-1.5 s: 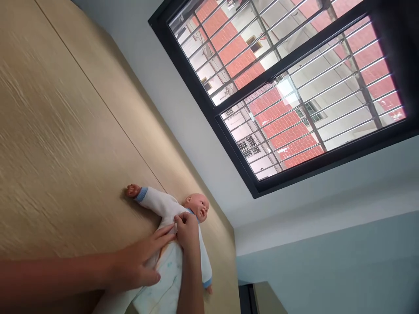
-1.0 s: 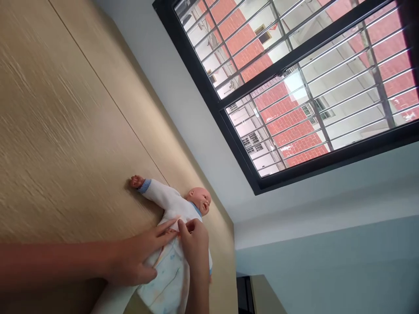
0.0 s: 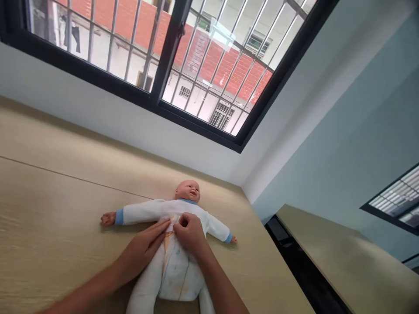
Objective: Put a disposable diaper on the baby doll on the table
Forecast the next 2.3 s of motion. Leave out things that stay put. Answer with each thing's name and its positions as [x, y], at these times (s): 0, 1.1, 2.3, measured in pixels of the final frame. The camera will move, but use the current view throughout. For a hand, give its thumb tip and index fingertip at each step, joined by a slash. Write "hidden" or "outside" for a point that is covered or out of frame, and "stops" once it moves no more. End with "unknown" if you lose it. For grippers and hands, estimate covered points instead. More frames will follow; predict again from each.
left hand: [164, 232]/[172, 221] [176, 253]/[187, 235] [164, 251]/[170, 234]
right hand: [178, 226]/[180, 228] [196, 231]/[207, 242] [211, 255]/[210, 247]

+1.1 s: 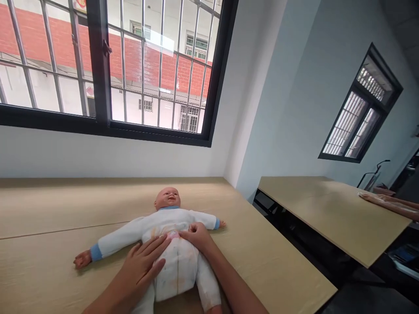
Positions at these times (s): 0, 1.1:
left hand: [165, 257]/[173, 237] [145, 259]/[154, 244]
right hand: [180, 231]/[193, 235] [194, 243]/[195, 238]

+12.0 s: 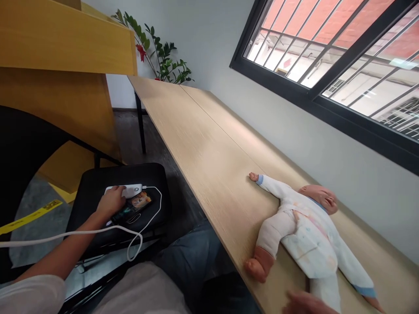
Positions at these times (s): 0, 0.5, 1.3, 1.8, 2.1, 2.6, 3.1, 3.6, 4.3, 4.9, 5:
black smartphone: [136, 203] [138, 203] [132, 195] [138, 198] [136, 198] [134, 197] [134, 199] [135, 202] [133, 199] [135, 201] [136, 200]
left hand: [131, 195]/[129, 189] [136, 204]/[134, 199] [134, 193]/[136, 189] [131, 184]/[149, 191] [126, 186]/[148, 191] [126, 181]/[143, 187] [126, 185]/[145, 190] [130, 186]/[147, 193] [123, 182]/[142, 188] [129, 185]/[146, 191] [130, 185]/[147, 190]

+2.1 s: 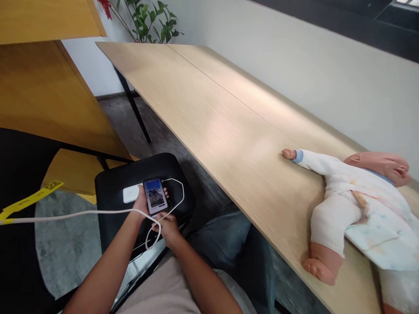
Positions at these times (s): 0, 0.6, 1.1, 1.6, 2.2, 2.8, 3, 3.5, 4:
right hand: [154, 211]/[155, 220] [157, 212]/[152, 217] [157, 211]/[153, 215] [155, 213]/[153, 219] [155, 222]/[160, 220] [157, 215]/[157, 218] stops

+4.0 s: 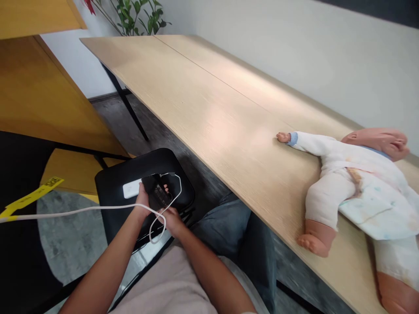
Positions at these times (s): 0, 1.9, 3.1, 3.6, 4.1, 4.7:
white disposable diaper: [380, 205] [380, 205] [380, 205] [380, 205] [380, 205] [390, 208]
left hand: [139, 182]/[162, 180] [168, 201]/[171, 185] unknown
right hand: [157, 209]/[160, 212] [175, 198]/[177, 202] unknown

